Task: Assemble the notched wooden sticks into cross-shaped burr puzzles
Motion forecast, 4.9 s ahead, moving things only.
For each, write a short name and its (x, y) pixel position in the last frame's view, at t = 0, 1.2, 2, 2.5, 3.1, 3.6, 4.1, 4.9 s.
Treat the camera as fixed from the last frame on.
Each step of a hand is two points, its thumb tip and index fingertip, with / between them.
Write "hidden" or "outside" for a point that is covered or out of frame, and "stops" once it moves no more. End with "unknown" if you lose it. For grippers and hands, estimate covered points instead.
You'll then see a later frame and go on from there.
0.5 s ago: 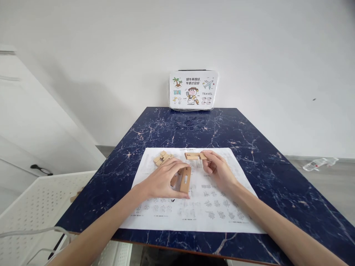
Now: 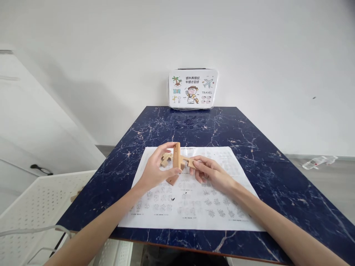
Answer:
flat notched wooden slat: (187, 161) (186, 163) (181, 168) (182, 166) (182, 166) (182, 163) (193, 149) (198, 147)
slotted wooden slat: (177, 157) (182, 161) (187, 170) (187, 168) (187, 168) (187, 165) (196, 152) (200, 149)
slotted wooden slat: (172, 178) (172, 178) (172, 178) (172, 178) (172, 178) (172, 178) (174, 175) (174, 161)
left hand: (183, 169)/(177, 145) (185, 178)/(183, 146) (190, 191)/(188, 152) (189, 187)/(186, 152) (189, 188)/(187, 151) (188, 182)/(183, 149) (183, 170)/(172, 171) (178, 158)/(174, 163)
right hand: (194, 163)/(187, 163) (195, 164)/(186, 166) (191, 169)/(186, 173) (192, 168)/(187, 175) (191, 168)/(188, 176) (192, 166)/(188, 173) (201, 153)/(198, 160) (204, 150)/(202, 159)

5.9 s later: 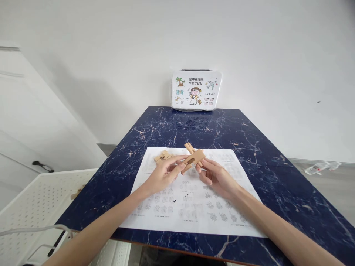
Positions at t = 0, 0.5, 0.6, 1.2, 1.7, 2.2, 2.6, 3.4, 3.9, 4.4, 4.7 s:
flat notched wooden slat: (192, 154) (193, 156) (191, 158) (192, 165) (193, 166) (200, 151) (227, 147) (224, 144) stops
slotted wooden slat: hidden hidden hidden (192, 167) (192, 167) (201, 150) (228, 147) (224, 145) stops
slotted wooden slat: (192, 161) (193, 161) (193, 162) (195, 166) (195, 166) (202, 149) (229, 147) (226, 145) stops
short notched wooden stick: hidden hidden hidden hidden hidden hidden (170, 159) (177, 169) (185, 180) (188, 180) (191, 176)
short notched wooden stick: (165, 155) (165, 155) (165, 155) (165, 155) (165, 155) (166, 156) (167, 157) (176, 162) (182, 173) (180, 177) (182, 174)
short notched wooden stick: (159, 160) (159, 160) (159, 160) (159, 160) (159, 160) (163, 161) (166, 162) (172, 164) (177, 174) (176, 177) (177, 173)
left hand: (186, 165)/(191, 157) (184, 163)/(189, 159) (185, 164)/(187, 159) (187, 167)/(182, 162) (184, 164)/(181, 160) (172, 154)/(169, 149) (176, 164)/(167, 149) (184, 171)/(177, 155) (190, 192)/(190, 165) (187, 191)/(192, 165) (185, 189)/(187, 163)
right hand: (200, 159)/(198, 167) (198, 163)/(198, 170) (197, 165)/(198, 173) (197, 172)/(203, 185) (198, 176)/(197, 187) (203, 157)/(200, 167) (221, 147)/(219, 152) (195, 166)/(193, 162) (204, 157)/(210, 149) (193, 172)/(190, 168) (188, 184)/(188, 170)

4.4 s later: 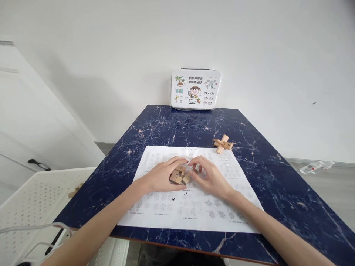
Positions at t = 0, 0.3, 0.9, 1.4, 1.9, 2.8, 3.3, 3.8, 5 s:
short notched wooden stick: (187, 178) (190, 174) (190, 165) (195, 157) stops
short notched wooden stick: (179, 175) (181, 173) (178, 158) (180, 158) (181, 158) stops
short notched wooden stick: (175, 175) (176, 172) (182, 159) (184, 159) (184, 157) (181, 156) (169, 160) (172, 157) (170, 164)
left hand: (186, 189)/(191, 163) (184, 187)/(186, 162) (181, 168)/(180, 148) (184, 169)/(181, 148) (187, 169)/(182, 148) (177, 151)/(183, 152) (172, 147)/(179, 155) (175, 159)/(177, 148) (185, 170)/(184, 153)
right hand: (191, 171)/(189, 167) (187, 182)/(187, 168) (191, 169)/(192, 170) (200, 158)/(192, 161) (199, 156)/(195, 160) (200, 153)/(196, 160) stops

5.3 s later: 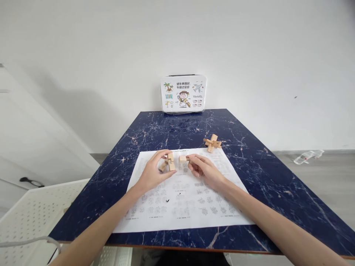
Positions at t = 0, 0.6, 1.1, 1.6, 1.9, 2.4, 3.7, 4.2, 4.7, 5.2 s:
short notched wooden stick: (185, 159) (185, 159) (182, 161) (179, 162) (182, 162) (181, 172) (179, 175) stops
short notched wooden stick: (171, 162) (168, 160) (171, 166) (174, 171) (174, 170) (174, 172) (176, 176) (176, 176) (177, 179) (177, 179)
left hand: (176, 170)/(174, 153) (174, 169)/(169, 152) (176, 175)/(176, 158) (180, 180)/(176, 161) (180, 180)/(176, 161) (181, 182)/(178, 163) (182, 186)/(180, 169) (182, 186)/(180, 169) (184, 187)/(183, 170) (183, 188)/(183, 169)
right hand: (190, 154)/(186, 161) (189, 156)/(185, 161) (190, 156)/(182, 161) (188, 158)/(185, 163) (190, 158)/(184, 159) (182, 166)/(184, 176) (177, 177)/(184, 173) (179, 177)/(184, 175) (178, 173)/(187, 176) (178, 171)/(186, 176)

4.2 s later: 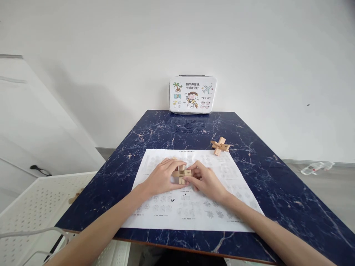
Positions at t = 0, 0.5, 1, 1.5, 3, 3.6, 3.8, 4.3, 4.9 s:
short notched wooden stick: (185, 174) (185, 172) (184, 173) (169, 153) (175, 157) (177, 158) (176, 157) (178, 158) (180, 161)
short notched wooden stick: (182, 175) (184, 178) (183, 178) (168, 158) (176, 162) (177, 162) (177, 161) (179, 163) (181, 166)
short notched wooden stick: hidden hidden hidden hidden (195, 163) (198, 162) (198, 169) (199, 164) (196, 168)
left hand: (189, 185)/(186, 168) (190, 187)/(190, 169) (190, 187)/(191, 169) (175, 156)/(170, 148) (183, 170)/(178, 153) (184, 171)/(179, 153) (184, 171)/(180, 154) (185, 172)/(181, 154) (187, 175)/(184, 156)
right hand: (185, 176)/(190, 174) (184, 172)/(194, 176) (186, 170)/(192, 175) (189, 167)/(192, 173) (192, 162)/(189, 162) (196, 160)/(192, 163) (197, 158)/(192, 161) (194, 167)/(192, 164) (191, 172)/(187, 167)

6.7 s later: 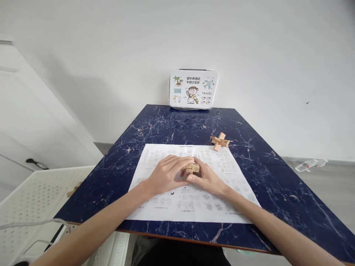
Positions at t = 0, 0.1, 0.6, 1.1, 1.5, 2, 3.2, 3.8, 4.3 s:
short notched wooden stick: (192, 168) (191, 165) (186, 163) (185, 162) (212, 146) stops
short notched wooden stick: (189, 171) (188, 171) (185, 168) (186, 164) (212, 147) stops
short notched wooden stick: (191, 170) (189, 170) (185, 165) (186, 162) (211, 146) stops
left hand: (195, 180)/(197, 162) (194, 179)/(195, 160) (192, 180)/(191, 156) (192, 176)/(190, 152) (187, 169)/(187, 158) (186, 175)/(183, 176) (185, 175)/(182, 177) (185, 175)/(181, 177) (184, 173)/(180, 174)
right hand: (184, 176)/(183, 165) (189, 170)/(184, 161) (191, 165)/(195, 171) (192, 159)/(197, 175) (199, 150)/(198, 158) (190, 163)/(195, 169) (194, 159)/(191, 151) (190, 168)/(187, 170) (190, 169)/(187, 170)

